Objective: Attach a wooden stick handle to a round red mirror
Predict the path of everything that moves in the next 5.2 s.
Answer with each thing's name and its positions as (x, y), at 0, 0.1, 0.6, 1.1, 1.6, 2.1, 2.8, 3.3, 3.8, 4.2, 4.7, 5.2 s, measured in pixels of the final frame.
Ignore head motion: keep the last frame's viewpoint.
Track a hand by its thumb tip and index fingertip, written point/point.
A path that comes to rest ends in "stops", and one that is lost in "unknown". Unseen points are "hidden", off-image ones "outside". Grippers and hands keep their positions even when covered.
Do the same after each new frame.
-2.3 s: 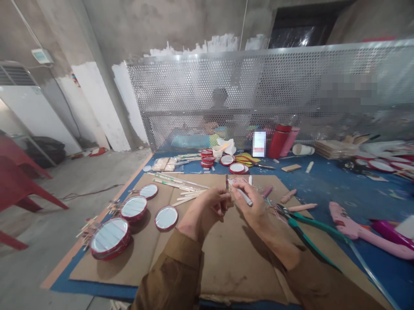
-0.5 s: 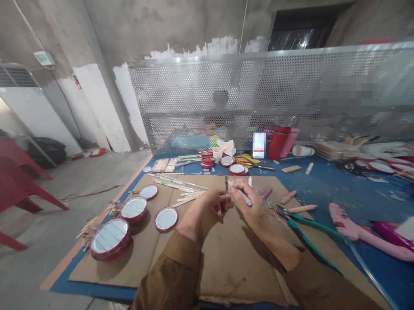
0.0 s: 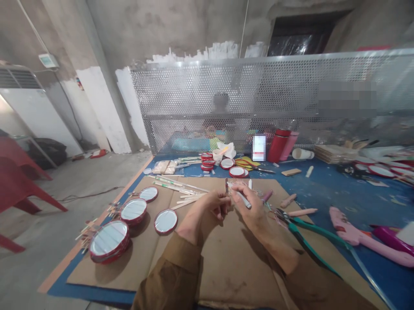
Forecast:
white marker pen: (243, 198) (243, 199) (243, 200) (244, 200) (243, 199) (242, 200) (245, 201) (252, 196) (247, 199) (246, 198) (244, 201) (243, 200)
right hand: (234, 192)/(231, 190) (234, 192)/(231, 190) (233, 193)/(230, 192) (234, 193)/(231, 191) (234, 193)/(231, 191) (233, 193)/(230, 191) (236, 194)/(234, 192) (241, 189)/(241, 189) (238, 191)/(234, 190) (235, 188)/(234, 193) (233, 190)/(232, 195) (233, 190)/(230, 194)

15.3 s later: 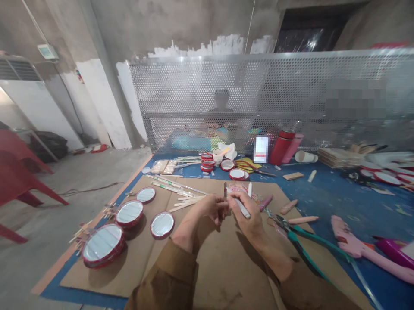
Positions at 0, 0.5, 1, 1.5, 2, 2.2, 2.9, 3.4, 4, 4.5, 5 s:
white marker pen: (241, 206) (240, 207) (241, 207) (241, 207) (250, 206) (250, 205) (243, 204) stops
right hand: (231, 197)/(228, 199) (230, 198)/(227, 198) (231, 197)/(228, 198) (231, 198)/(229, 198) (239, 194)/(235, 196) (239, 193)/(235, 195) (234, 196)/(232, 197) stops

